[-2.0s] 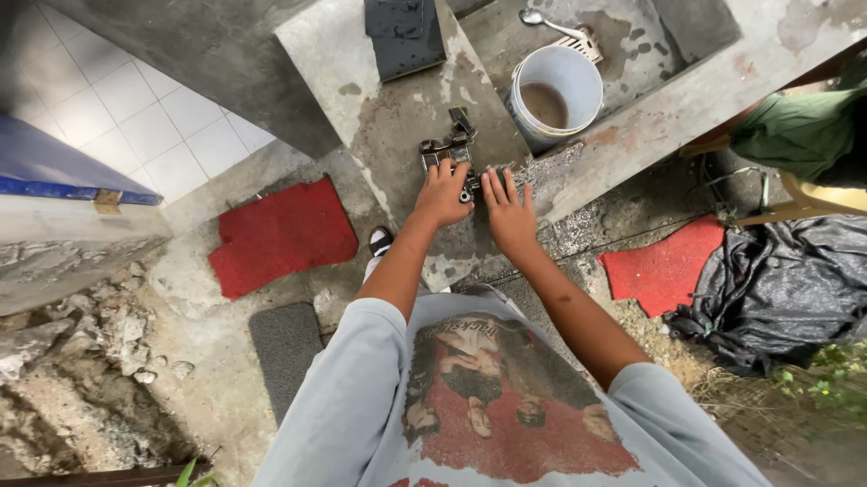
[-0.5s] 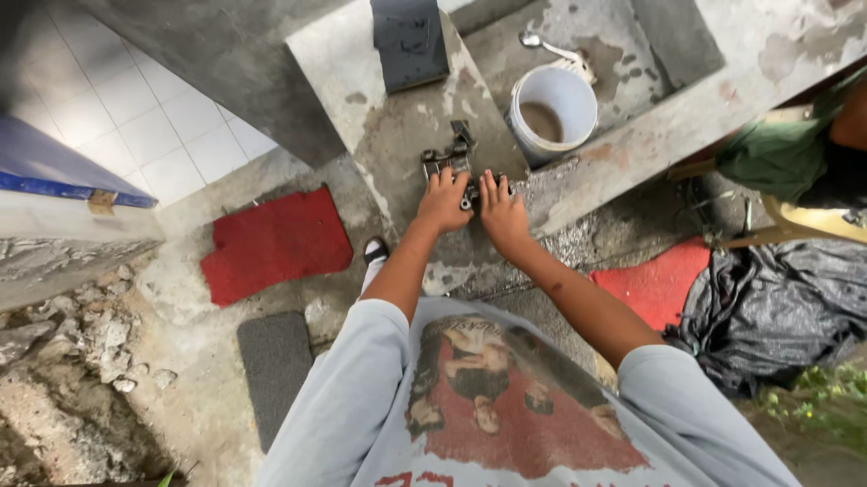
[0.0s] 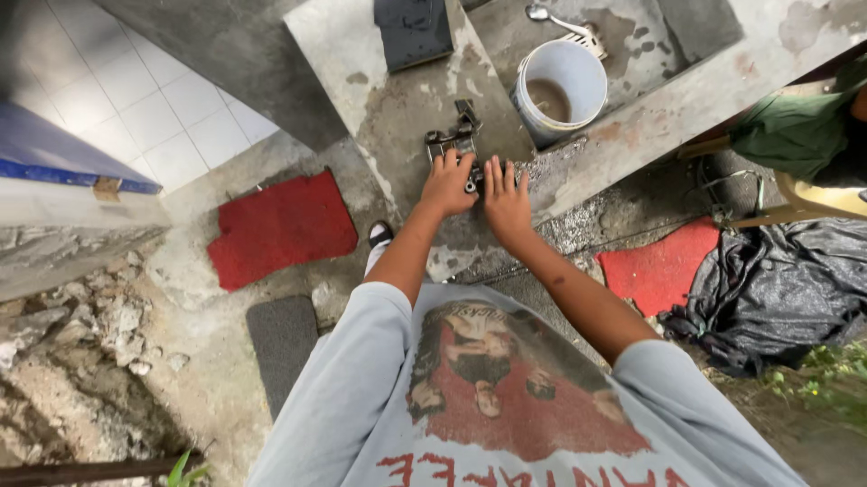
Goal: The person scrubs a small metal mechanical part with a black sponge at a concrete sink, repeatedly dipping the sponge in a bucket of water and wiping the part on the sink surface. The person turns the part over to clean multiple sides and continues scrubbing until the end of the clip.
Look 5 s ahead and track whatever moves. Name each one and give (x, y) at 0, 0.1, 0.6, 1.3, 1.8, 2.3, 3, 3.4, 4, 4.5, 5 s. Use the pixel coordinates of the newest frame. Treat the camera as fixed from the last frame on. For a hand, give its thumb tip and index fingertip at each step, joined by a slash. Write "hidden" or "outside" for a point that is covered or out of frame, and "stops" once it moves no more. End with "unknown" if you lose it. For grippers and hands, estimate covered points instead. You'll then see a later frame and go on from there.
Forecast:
metal brake caliper: (452, 153) (454, 152) (454, 153) (452, 152) (451, 152) (451, 152) (453, 155) (455, 153) (455, 137) (456, 127) (456, 138)
black sponge: hidden hidden hidden hidden (500, 172) (498, 169) hidden hidden (583, 90) (557, 102) (527, 115)
left hand: (476, 195)/(475, 153) (476, 196)/(475, 154) (477, 198)/(475, 155) (475, 197)/(473, 152) (476, 195)/(474, 152) (476, 197)/(473, 153) (476, 198)/(476, 154) (477, 201)/(476, 157) (477, 186)/(475, 143) (477, 175)/(476, 133) (475, 192)/(483, 165)
right hand: (487, 186)/(487, 151) (487, 186)/(487, 152) (490, 191)/(487, 156) (489, 194)/(487, 159) (495, 198)/(484, 155) (489, 193)/(485, 158) (491, 190)/(488, 153) (489, 193)/(491, 155) (579, 80)/(577, 72) (522, 91)/(521, 89) (522, 115)/(513, 114)

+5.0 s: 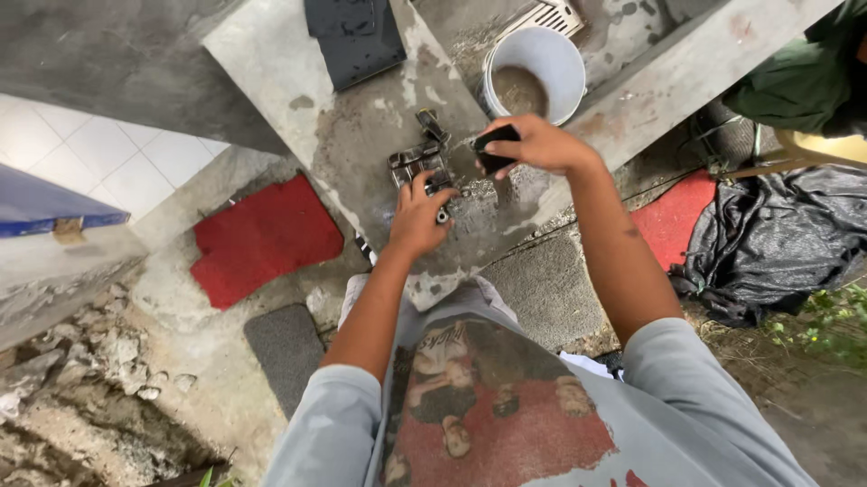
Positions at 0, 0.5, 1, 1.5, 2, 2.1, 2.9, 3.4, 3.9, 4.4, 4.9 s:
black sponge: (496, 147) (469, 188) (464, 202) (478, 207) (478, 203) (478, 202) (482, 204) (477, 203) (473, 198) (476, 204) (479, 202)
left hand: (450, 227)/(455, 198) (448, 235)/(453, 178) (451, 228)/(449, 176) (452, 232)/(451, 182) stops
right hand: (489, 149)/(480, 147) (475, 192)/(466, 178) (467, 225)/(450, 186) (466, 204)/(482, 184) (457, 187)/(471, 187) (455, 188)/(472, 188) (463, 192)/(471, 193) (461, 192)/(477, 194) stops

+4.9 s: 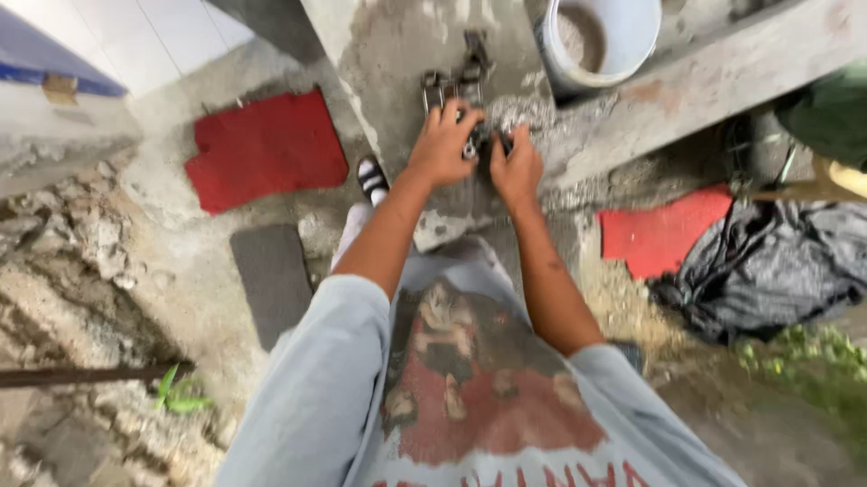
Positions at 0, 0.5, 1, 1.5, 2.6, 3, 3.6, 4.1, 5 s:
black sponge: (505, 141) (502, 134) (503, 133) (503, 143) (507, 137) (505, 141) (500, 125) (503, 122) (496, 123)
right hand: (493, 122)/(507, 126) (490, 117)/(504, 124) (495, 126)/(507, 126) (497, 120)/(509, 124) (496, 118)/(511, 130) (495, 123)/(512, 129) (492, 111)/(508, 110) (497, 108)/(512, 111) (491, 113)/(502, 107)

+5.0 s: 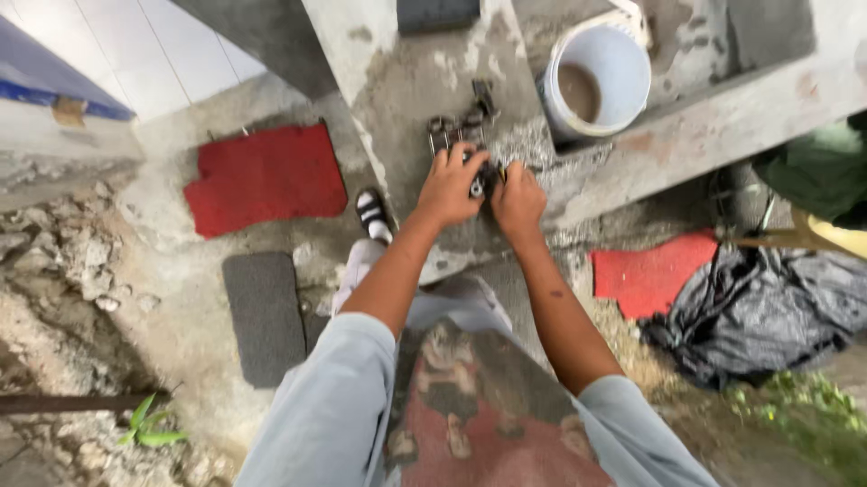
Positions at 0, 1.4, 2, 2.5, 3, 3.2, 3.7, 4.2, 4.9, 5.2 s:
metal brake caliper: (459, 145) (462, 148) (463, 147) (465, 148) (460, 146) (464, 156) (472, 181) (470, 196) (429, 188) (418, 173)
black sponge: (500, 173) (499, 180) (500, 182) (502, 187) (521, 196) (527, 218) (541, 267) (556, 331) (536, 319) (531, 320)
left hand: (484, 194)/(495, 146) (482, 198)/(495, 152) (482, 198)/(500, 149) (487, 196)/(500, 152) (479, 203)/(488, 150) (478, 211)/(482, 147) (468, 234)/(475, 166) (478, 240)/(476, 190) (429, 162)/(435, 166) (407, 131)/(420, 136)
right hand: (496, 164)/(507, 159) (496, 166)/(507, 165) (496, 170)/(509, 161) (500, 177)/(513, 180) (513, 183)/(518, 178) (502, 192)/(503, 172) (543, 269)/(542, 263) (557, 329)/(558, 324) (537, 319)/(542, 310) (531, 317)/(535, 309)

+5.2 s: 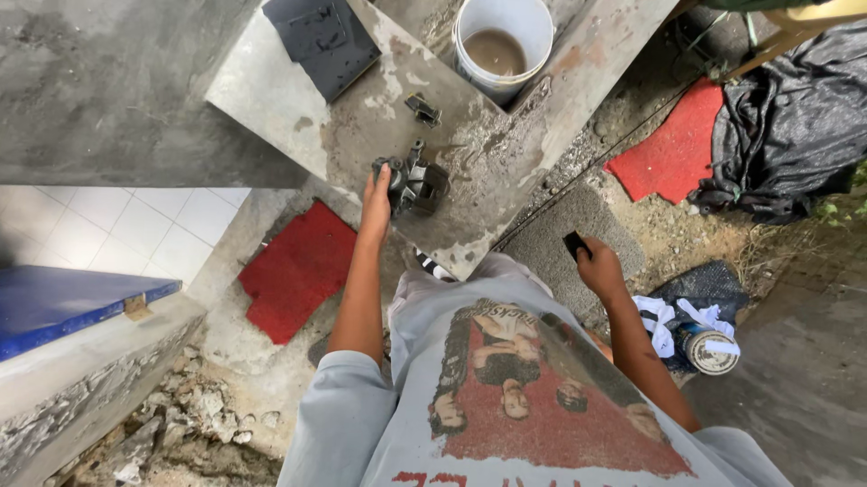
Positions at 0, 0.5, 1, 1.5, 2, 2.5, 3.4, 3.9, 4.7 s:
metal brake caliper: (412, 184) (413, 166) (426, 133) (434, 158) (430, 189) (428, 200) (424, 182) (422, 186) (423, 195)
black sponge: (576, 245) (570, 160) (483, 7) (490, 13) (462, 93) (433, 174) hidden hidden hidden
left hand: (384, 158)/(396, 155) (419, 158)/(374, 151) (415, 116)/(382, 107) (422, 149)/(400, 164) (429, 171)/(415, 188) (415, 180)/(413, 196) (411, 172)/(411, 187) (409, 181)/(409, 196) (406, 184)/(408, 194)
right hand: (574, 242)/(574, 234) (574, 160)/(571, 150) (488, 4)/(479, 2) (483, 23)/(475, 19) (461, 181)/(438, 155) (441, 185)/(428, 166) (454, 178)/(430, 152) (452, 177)/(435, 153) (441, 179)/(431, 164)

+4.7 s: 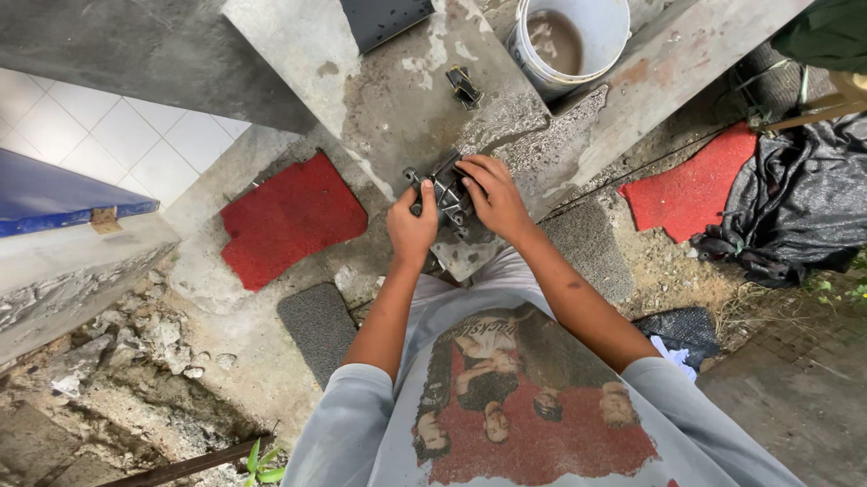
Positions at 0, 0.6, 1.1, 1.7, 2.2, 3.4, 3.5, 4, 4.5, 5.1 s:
right hand: (467, 184)/(461, 165) (465, 169)/(454, 154) (470, 167)/(455, 149) (472, 171)/(454, 150) (463, 183)/(445, 160) (476, 172)/(459, 146) (474, 174)/(455, 148) (477, 177)/(456, 152) (470, 180)/(453, 156) (459, 185)/(445, 160)

